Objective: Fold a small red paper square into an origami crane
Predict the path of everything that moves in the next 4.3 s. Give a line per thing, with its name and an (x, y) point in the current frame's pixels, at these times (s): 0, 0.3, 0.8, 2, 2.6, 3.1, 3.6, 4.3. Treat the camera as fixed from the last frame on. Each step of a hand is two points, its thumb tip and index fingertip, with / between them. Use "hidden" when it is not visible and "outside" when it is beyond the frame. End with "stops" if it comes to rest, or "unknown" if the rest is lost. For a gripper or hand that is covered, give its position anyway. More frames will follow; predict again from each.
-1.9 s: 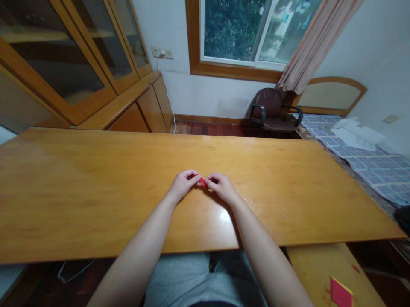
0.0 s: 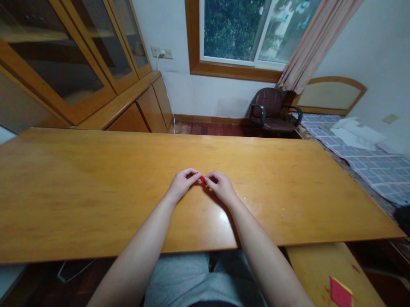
right hand: (205, 179)/(205, 182) (204, 180)/(204, 183) (204, 181)/(204, 183) (203, 180)/(202, 185) (202, 180)/(202, 182) (211, 173)/(210, 175) (210, 174)/(212, 168) (207, 177)/(207, 174)

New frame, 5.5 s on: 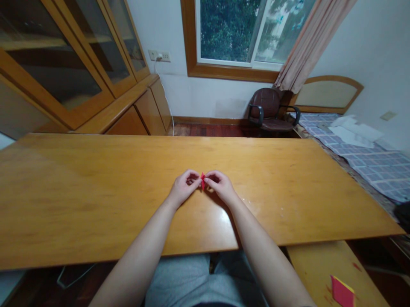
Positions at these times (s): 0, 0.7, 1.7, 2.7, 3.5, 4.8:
left hand: (202, 180)/(200, 178) (200, 181)/(202, 181) (201, 180)/(197, 175) (198, 177)/(195, 172) (201, 179)/(202, 179) (196, 175)/(195, 172)

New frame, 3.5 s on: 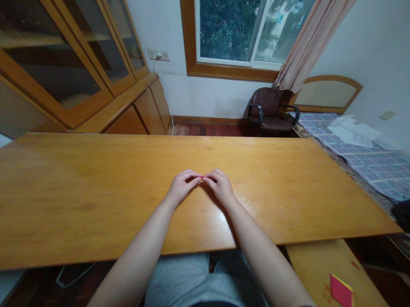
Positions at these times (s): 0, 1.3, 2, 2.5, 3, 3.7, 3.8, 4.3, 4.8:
left hand: (200, 179)/(202, 178) (196, 174)/(194, 171) (195, 174)/(195, 172) (197, 176)/(199, 174) (198, 178)/(200, 170) (201, 182)/(204, 179) (202, 182)/(204, 179) (202, 182)/(203, 178) (202, 184)/(206, 181)

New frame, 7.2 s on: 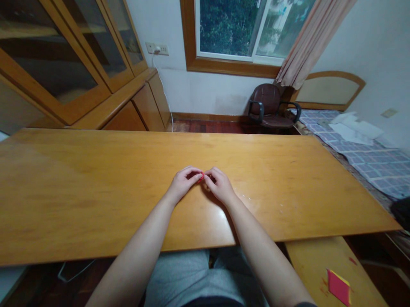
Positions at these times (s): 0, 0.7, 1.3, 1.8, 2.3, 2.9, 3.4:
right hand: (204, 177)/(203, 179) (204, 177)/(203, 177) (204, 175)/(202, 176) (203, 177)/(202, 174) (205, 178)/(205, 171) (205, 178)/(204, 175) (206, 175)/(204, 174)

